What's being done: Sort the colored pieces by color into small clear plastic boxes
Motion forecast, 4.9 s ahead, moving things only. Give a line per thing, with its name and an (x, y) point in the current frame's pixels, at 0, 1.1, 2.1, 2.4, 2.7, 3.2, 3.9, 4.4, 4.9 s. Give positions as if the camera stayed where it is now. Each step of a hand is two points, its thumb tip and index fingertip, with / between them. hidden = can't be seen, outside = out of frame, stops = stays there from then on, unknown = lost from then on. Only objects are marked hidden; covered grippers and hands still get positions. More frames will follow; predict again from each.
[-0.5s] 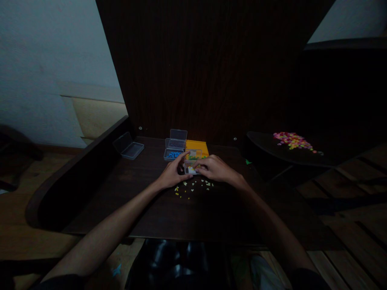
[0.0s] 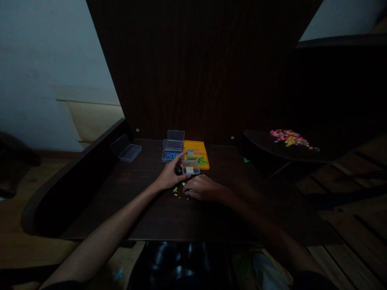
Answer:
right hand: (188, 193)/(184, 194) (188, 201)/(187, 200) (189, 201)/(187, 199) (190, 202)/(187, 200) (190, 201)/(187, 200) (190, 201)/(188, 200) (199, 175)/(197, 173) (197, 169)/(197, 167) (198, 168)/(196, 168)

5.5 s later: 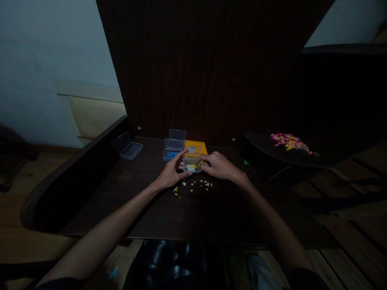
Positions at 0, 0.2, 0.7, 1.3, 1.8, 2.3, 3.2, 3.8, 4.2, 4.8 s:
right hand: (201, 166)/(196, 165) (192, 187)/(189, 186) (180, 201)/(180, 197) (181, 200)/(180, 198) (192, 166)/(190, 166) (189, 168)/(186, 169) (176, 198)/(176, 193) (182, 196)/(183, 195) (190, 177)/(188, 175) (191, 169)/(186, 164)

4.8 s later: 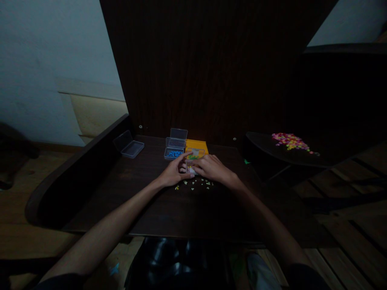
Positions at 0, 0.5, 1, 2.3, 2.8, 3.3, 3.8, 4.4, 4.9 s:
small bunch of yellow pieces: (177, 188) (177, 188) (177, 187) (196, 168) hidden hidden hidden hidden hidden
right hand: (192, 168)/(187, 163) (196, 168)/(190, 166) (178, 191)/(181, 188) (197, 171)/(195, 171) (192, 170)/(190, 171) (203, 165)/(200, 166) (191, 184)/(188, 174) (192, 185)/(186, 172) (193, 184)/(190, 177)

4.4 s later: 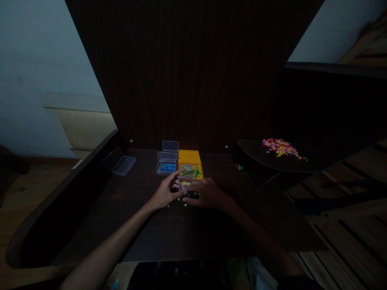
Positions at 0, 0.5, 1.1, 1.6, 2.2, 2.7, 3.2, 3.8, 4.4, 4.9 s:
small clear plastic box with white label: (187, 179) (188, 180) (188, 179) (188, 178) (171, 173) (148, 155) (150, 153) stops
left hand: (187, 193)/(185, 170) (187, 194)/(185, 171) (187, 192)/(184, 170) (187, 191)/(178, 164) (170, 186)/(161, 165) (150, 164)/(141, 152) unknown
right hand: (185, 201)/(179, 188) (186, 201)/(184, 192) (189, 194)/(187, 185) (194, 195)/(200, 170) (192, 196)/(197, 172) (192, 196)/(193, 179) (192, 195)/(192, 181) (205, 197)/(202, 191) (206, 199)/(204, 197) (206, 198)/(204, 198)

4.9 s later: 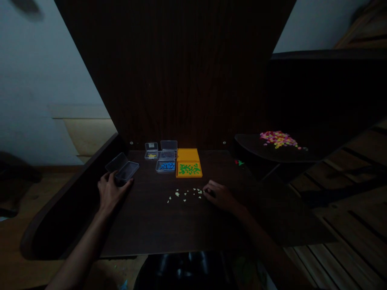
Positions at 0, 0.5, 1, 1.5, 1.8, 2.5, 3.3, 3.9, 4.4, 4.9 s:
larger clear plastic hinged box: (123, 169) (127, 167) (132, 163) (172, 162) (178, 168) (175, 171) stops
left hand: (131, 178)/(118, 172) (131, 176)/(118, 170) (139, 173)/(124, 161) (172, 175)/(164, 155) (179, 181)/(173, 160) (178, 186)/(174, 163) stops
right hand: (206, 193)/(204, 193) (205, 193)/(203, 193) (205, 190)/(204, 191) (196, 174)/(195, 172) (189, 171)/(188, 169) (191, 173)/(189, 170) (201, 179)/(200, 176) (203, 192)/(201, 193) stops

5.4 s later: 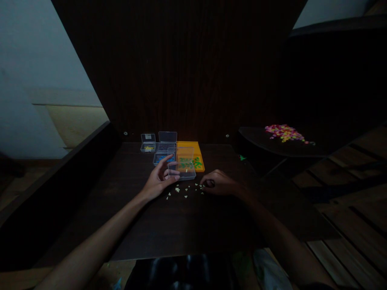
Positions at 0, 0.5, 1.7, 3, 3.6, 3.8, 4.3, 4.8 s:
right hand: (203, 190)/(200, 187) (205, 186)/(204, 186) (206, 187)/(200, 186) (204, 187)/(202, 188) (203, 187)/(202, 187) (203, 185)/(204, 185) (189, 174)/(190, 172) (180, 176)/(183, 175)

